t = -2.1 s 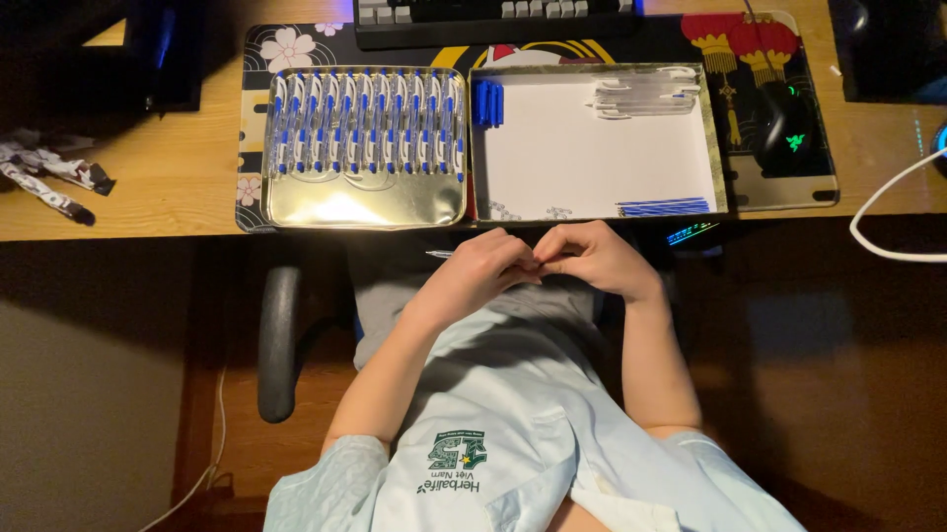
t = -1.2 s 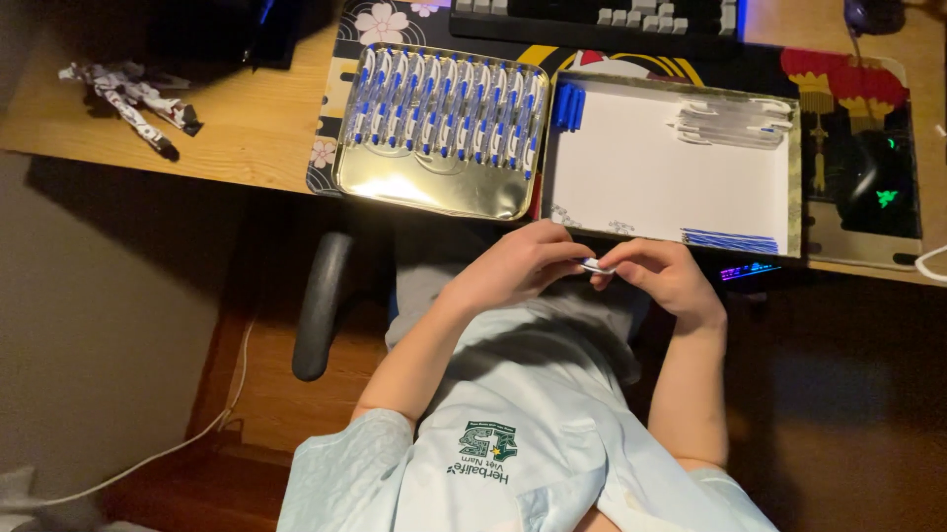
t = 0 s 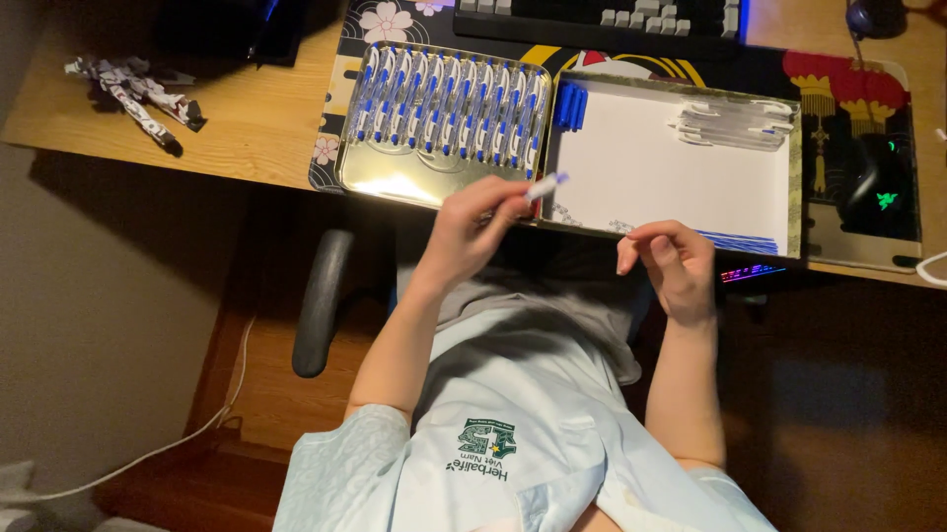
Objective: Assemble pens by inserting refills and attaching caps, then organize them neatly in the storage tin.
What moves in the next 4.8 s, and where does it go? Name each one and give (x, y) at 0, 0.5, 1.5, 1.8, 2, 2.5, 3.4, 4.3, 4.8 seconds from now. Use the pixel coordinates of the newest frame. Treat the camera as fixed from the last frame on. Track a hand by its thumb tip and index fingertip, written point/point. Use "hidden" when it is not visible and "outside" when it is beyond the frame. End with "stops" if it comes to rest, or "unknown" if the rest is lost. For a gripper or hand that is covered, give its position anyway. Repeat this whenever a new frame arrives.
blue and white retractable pen: (521, 198) (360, 125) (366, 116) (366, 116) (366, 115) (366, 118) hidden hidden hidden
clear pen barrel with white clip: hidden hidden hidden hidden hidden hidden hidden (671, 162) (543, 209)
left hand: (528, 205)/(541, 192) (378, 129)/(372, 118) (369, 106)/(362, 107) (368, 113)/(364, 107) (369, 115)/(365, 109) (374, 114)/(364, 114) (384, 124)/(388, 112) (446, 147)/(455, 135) (515, 190)/(530, 188)
right hand: (658, 235)/(629, 234) (665, 217)/(656, 200) (661, 223)/(645, 225) (660, 221)/(644, 223) (660, 221)/(644, 224) (663, 201)/(650, 198) (687, 163)/(702, 145) (660, 176)/(666, 157) (591, 230)/(574, 212)

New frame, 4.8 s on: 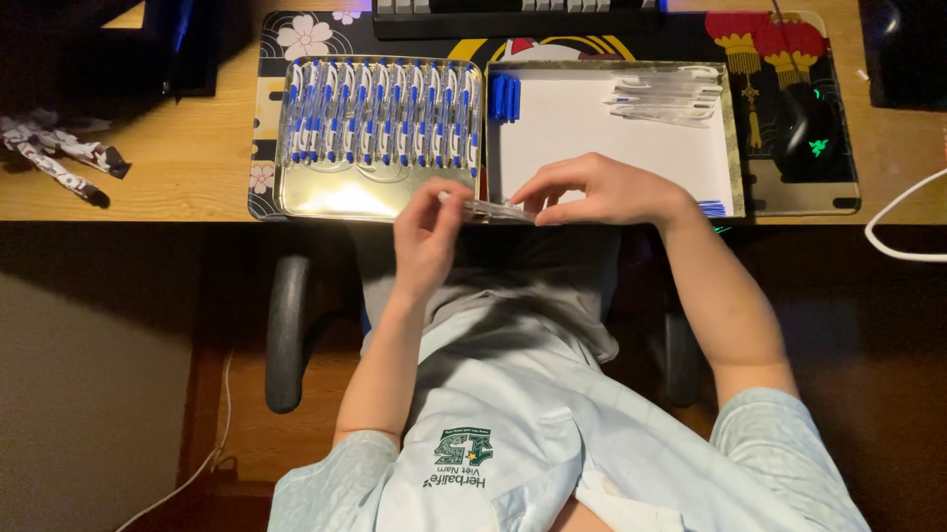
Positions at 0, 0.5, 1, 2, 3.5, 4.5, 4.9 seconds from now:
clear pen barrel with white clip: (488, 208) (485, 216) (462, 206) (484, 219) (468, 208) (466, 207) (475, 208)
thin blue ink refill: hidden hidden hidden hidden (668, 213) (678, 180) (788, 89)
left hand: (458, 194)/(473, 190) (470, 207)/(494, 219) (471, 204)/(480, 200) (496, 224)/(505, 205) (490, 209)/(489, 194) (487, 210)/(486, 193) (489, 214)/(487, 203)
right hand: (539, 223)/(519, 208) (504, 210)/(500, 205) (505, 201)/(510, 198) (520, 211)/(508, 209) (649, 207)/(649, 196) (672, 189)/(667, 184) (797, 97)/(775, 112)

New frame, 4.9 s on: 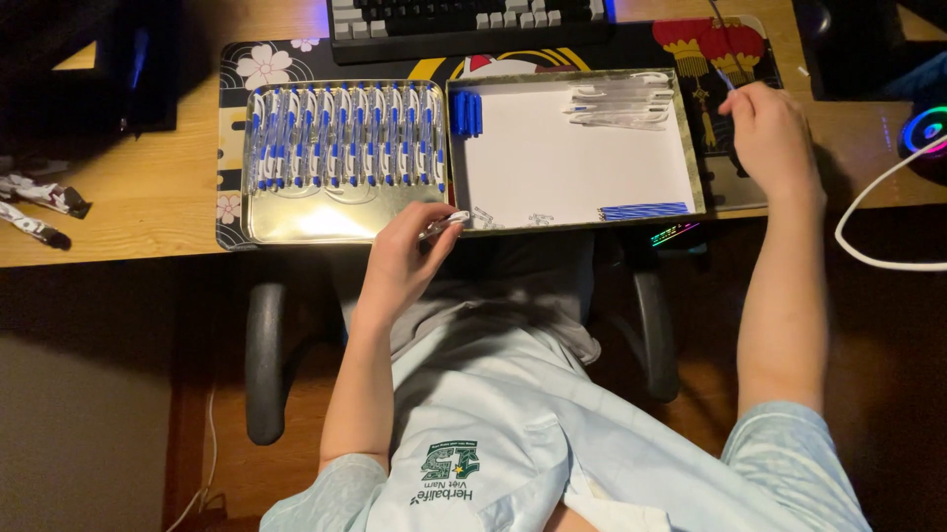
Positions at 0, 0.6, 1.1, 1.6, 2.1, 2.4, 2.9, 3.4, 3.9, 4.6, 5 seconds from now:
clear pen barrel with white clip: (442, 225) (438, 227) (438, 227) (439, 227) (440, 227) (438, 227) (443, 230) (446, 241) (466, 246) (458, 249) (451, 250)
thin blue ink refill: (734, 90) (735, 98) (734, 99) (735, 97) (731, 99) (727, 101) (729, 79) (644, 136) (535, 233) (508, 240) (490, 239)
left hand: (456, 229)/(454, 219) (457, 230)/(454, 217) (458, 232)/(455, 216) (457, 232)/(454, 217) (458, 230)/(455, 218) (457, 231)/(454, 218) (464, 232)/(461, 219) (470, 232)/(488, 213) (495, 245)/(502, 235) (492, 248)/(498, 238) (486, 249)/(492, 238)
right hand: (742, 97)/(724, 112) (737, 106)/(732, 119) (734, 106)/(736, 113) (736, 100)/(736, 112) (732, 104)/(731, 112) (727, 106)/(728, 111) (732, 89)/(723, 78) (654, 144)/(638, 127) (550, 241)/(542, 234) (524, 241)/(513, 238) (514, 238)/(504, 234)

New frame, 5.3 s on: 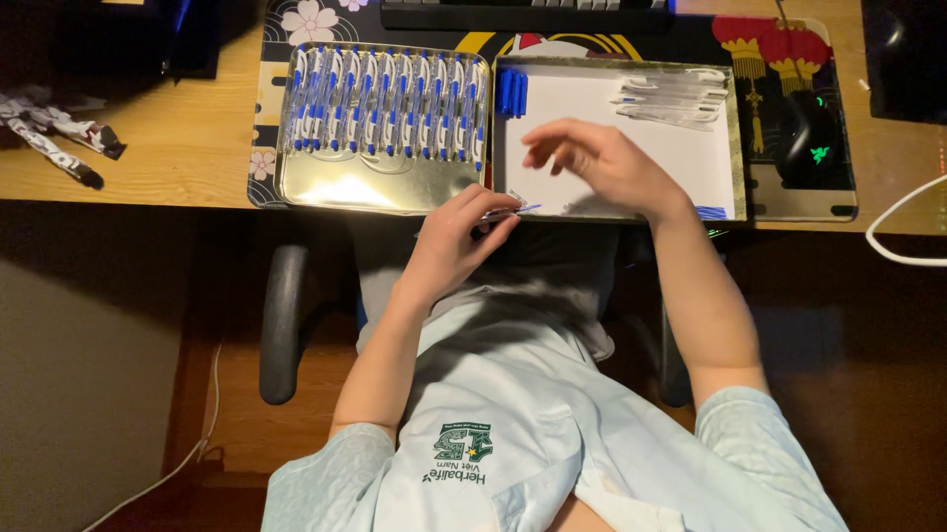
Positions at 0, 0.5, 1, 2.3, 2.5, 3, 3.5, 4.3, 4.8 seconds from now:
clear pen barrel with white clip: (482, 220) (486, 220) (485, 220) (494, 232) (495, 234) (495, 232) (493, 231) (494, 237) (501, 235)
blue plastic pen cap: hidden (525, 99) (525, 101) (567, 218) (565, 221) (562, 222) (554, 220) (553, 227) (546, 230)
left hand: (516, 221)/(522, 210) (515, 223)/(520, 210) (513, 224)/(516, 213) (540, 231)/(546, 220) (538, 232)/(545, 223) (536, 232)/(543, 222) (533, 226)/(538, 220) (540, 233)/(540, 224) (546, 240)/(543, 212)
right hand: (556, 156)/(524, 142) (544, 125)/(530, 117) (553, 118)/(542, 120) (568, 213)/(559, 211) (565, 216)/(556, 216) (558, 218)/(549, 218) (568, 220)/(564, 211) (555, 227)/(556, 220) (547, 231)/(539, 225)

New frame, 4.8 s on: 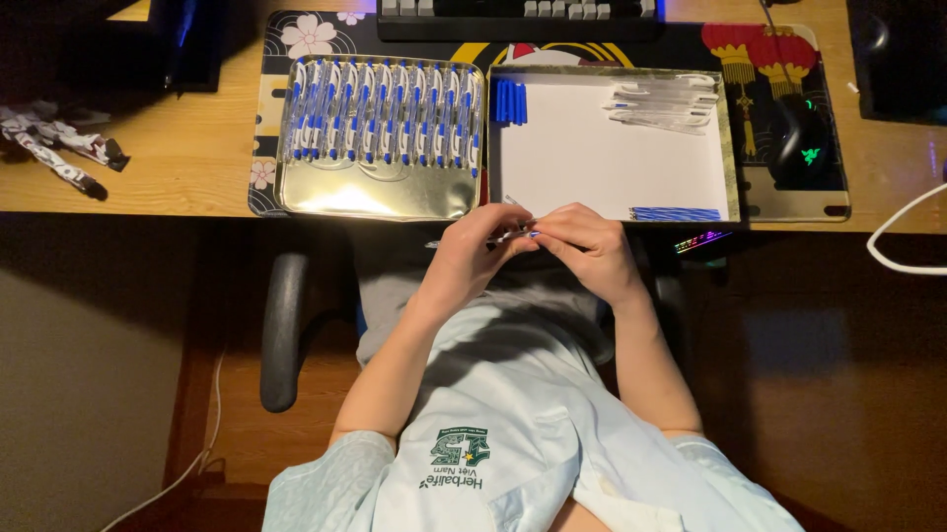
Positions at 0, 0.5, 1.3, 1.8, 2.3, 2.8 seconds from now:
clear pen barrel with white clip: (491, 239) (515, 231) (527, 228) (543, 232) (449, 160) (324, 93)
blue plastic pen cap: (536, 233) (564, 224) (572, 229) (588, 231) (484, 136) hidden
left hand: (536, 243)/(533, 216) (517, 238)/(521, 225) (530, 227)/(532, 223) (545, 230)/(546, 223) (455, 169)/(458, 153) (341, 94)/(323, 82)
right hand: (537, 235)/(529, 228) (572, 215)/(563, 217) (611, 229)/(614, 167) (647, 245)/(659, 166) (604, 223)/(632, 154) (597, 193)/(609, 159)

